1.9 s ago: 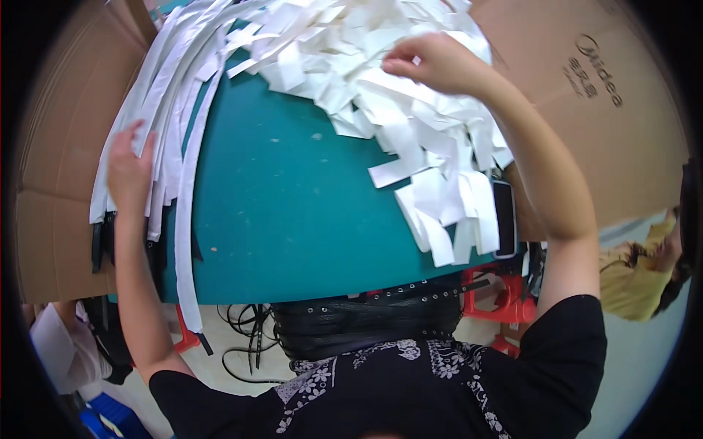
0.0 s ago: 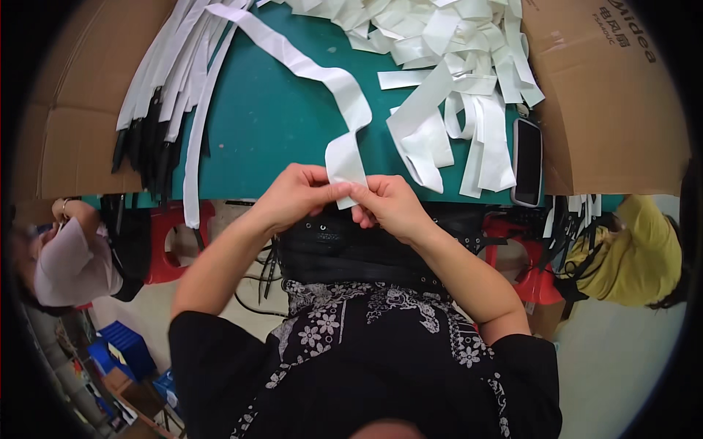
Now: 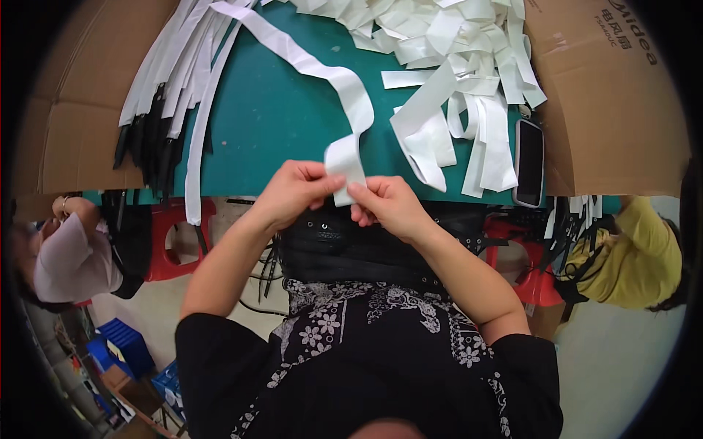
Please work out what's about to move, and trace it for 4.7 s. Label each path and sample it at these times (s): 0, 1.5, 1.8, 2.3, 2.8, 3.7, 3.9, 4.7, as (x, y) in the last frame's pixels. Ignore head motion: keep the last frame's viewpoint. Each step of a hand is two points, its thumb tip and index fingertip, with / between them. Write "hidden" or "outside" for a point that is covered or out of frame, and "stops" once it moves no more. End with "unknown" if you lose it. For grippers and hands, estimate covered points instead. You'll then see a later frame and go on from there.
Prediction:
white fabric sleeve: (327, 72) (323, 79) (310, 84) (296, 78) (297, 78) (302, 81) (305, 83) (311, 107)
black leather strap with eyelets: hidden (369, 227) (375, 194) (372, 204) (370, 200) (362, 199) (376, 203) (403, 234)
left hand: (342, 177)/(341, 187) (338, 163)/(360, 164) (364, 172)/(368, 159) (304, 131)/(313, 136) (309, 131)/(320, 132) (330, 150)/(332, 156) (343, 168)/(342, 165) (390, 209)/(392, 212)
right hand: (352, 190)/(352, 210) (387, 241)/(381, 227) (360, 203)/(352, 191) (372, 217)/(371, 215) (370, 209)/(371, 209) (364, 206)/(367, 209) (379, 214)/(379, 224) (411, 207)/(404, 196)

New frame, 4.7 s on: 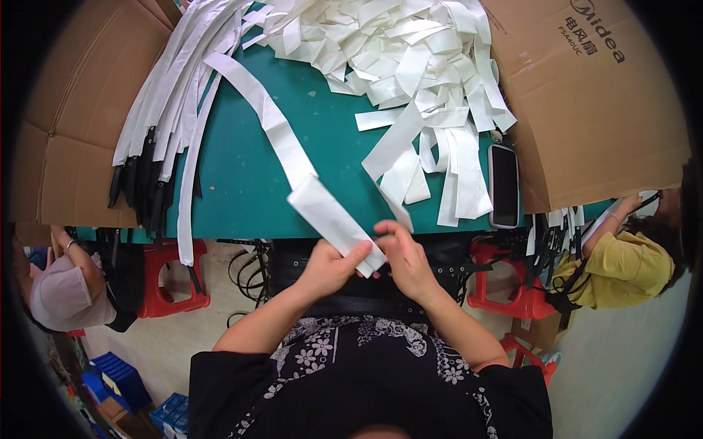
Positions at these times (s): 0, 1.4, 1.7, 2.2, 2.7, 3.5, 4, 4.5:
white fabric sleeve: (290, 154) (293, 160) (300, 164) (316, 168) (335, 165) (333, 155) (328, 153) (337, 167)
black leather strap with eyelets: (382, 268) (426, 278) (424, 280) (446, 301) (445, 306) (447, 307) (448, 296) (448, 314)
left hand: (368, 246)/(371, 249) (404, 255)/(403, 248) (416, 263)/(415, 253) (440, 281)/(439, 268) (448, 284)/(447, 274) (447, 286)/(448, 273) (435, 267)/(434, 253) (442, 298)/(443, 285)
right hand: (388, 242)/(382, 233) (433, 288)/(434, 284) (430, 286)/(428, 295) (450, 306)/(448, 316) (452, 302)/(449, 308) (445, 310)/(442, 316) (464, 315)/(463, 323) (458, 324)/(452, 321)

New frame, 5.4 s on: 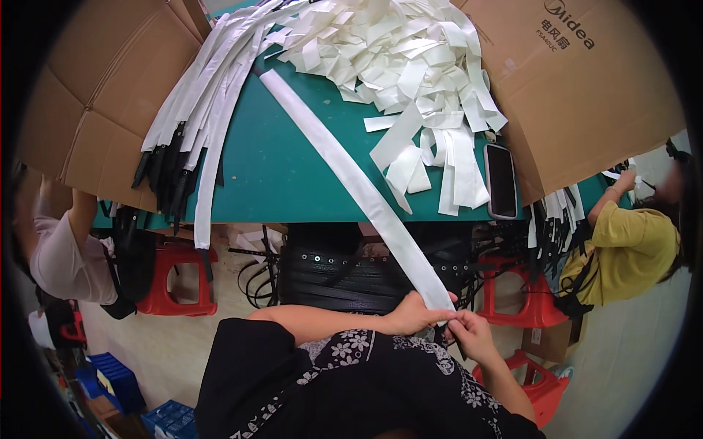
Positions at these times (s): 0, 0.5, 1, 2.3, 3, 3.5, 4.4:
white fabric sleeve: (354, 179) (348, 179) (170, 67) hidden hidden hidden hidden
black leather strap with eyelets: (357, 184) (348, 179) (170, 67) hidden hidden hidden hidden
white fabric sleeve: (397, 137) (397, 137) (397, 137) (374, 143) (343, 76) (322, 98) (319, 124)
left hand: (451, 311)/(452, 299) (430, 331)/(433, 327) (147, 128)/(155, 134) (361, 111)/(373, 114) (227, 17)/(230, 20) (305, 87)/(304, 101) (365, 204)/(347, 208)
right hand: (451, 325)/(446, 324) (300, 98)/(294, 112) outside (390, 204)/(396, 197) (443, 139)/(459, 124) (392, 144)/(394, 134) (354, 257)/(355, 252)

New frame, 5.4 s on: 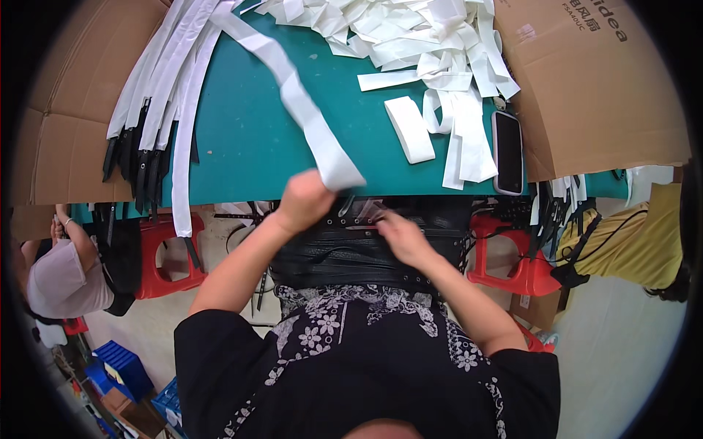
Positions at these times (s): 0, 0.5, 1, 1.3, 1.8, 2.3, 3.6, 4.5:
white fabric sleeve: (294, 93) (243, 148) (241, 163) (239, 161) (235, 167) (232, 173) (219, 185) (218, 192)
black leather strap with eyelets: hidden (327, 234) (347, 244) (466, 243) (498, 266) (421, 238) (399, 238) (393, 232)
left hand: (333, 174)/(335, 166) (333, 163)/(334, 156) (325, 153)/(326, 148) (325, 148)/(326, 143) (324, 145)/(324, 145) (340, 146)/(340, 146) (312, 149)/(313, 153) (311, 156)/(311, 151)
right hand: (381, 222)/(374, 218) (348, 247)/(347, 233) (386, 258)/(386, 240) (469, 255)/(471, 244) (498, 248)/(496, 239) (420, 223)/(414, 221) (403, 249)/(414, 256) (399, 239)/(409, 245)

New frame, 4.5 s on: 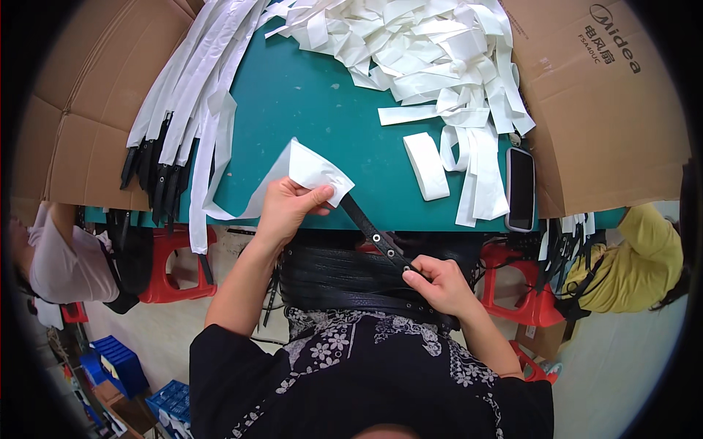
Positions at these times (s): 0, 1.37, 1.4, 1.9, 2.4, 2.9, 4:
white fabric sleeve: (236, 216) (283, 230) (285, 231) (287, 215) (296, 226) (303, 105) (293, 155)
black leather strap with eyelets: (404, 267) (457, 261) (456, 256) (454, 250) (445, 243) (414, 228) (385, 181)
left hand: (330, 188)/(330, 183) (432, 253)/(431, 233) (436, 254)/(434, 233) (436, 252)/(428, 195) (405, 228)/(409, 190) (211, 9)/(210, 16) (363, 167)/(361, 172)
right hand: (409, 274)/(419, 279) (451, 270)/(458, 269) (452, 267)/(458, 264) (454, 260)/(445, 239) (453, 241)/(448, 247) (422, 225)/(426, 233) (395, 191)/(396, 195)

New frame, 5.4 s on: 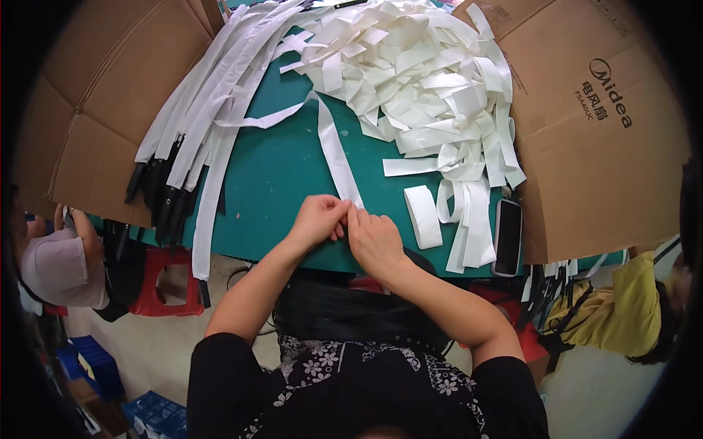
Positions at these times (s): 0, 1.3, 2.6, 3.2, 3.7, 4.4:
white fabric sleeve: (316, 101) (245, 197) (210, 316) (209, 325) (230, 305) (243, 276)
black leather strap with eyelets: (357, 217) (375, 222) (269, 272) (263, 298) (299, 261) (273, 264)
left hand: (348, 203)/(346, 216) (368, 216)/(372, 233) (225, 259)/(244, 297) (212, 280)/(231, 308) (231, 272)/(246, 303) (227, 264)/(240, 291)
right hand: (359, 228)/(361, 221) (375, 211)/(372, 214) (315, 259)/(311, 258) (312, 279)/(306, 270) (331, 253)/(333, 234) (300, 265)/(302, 250)

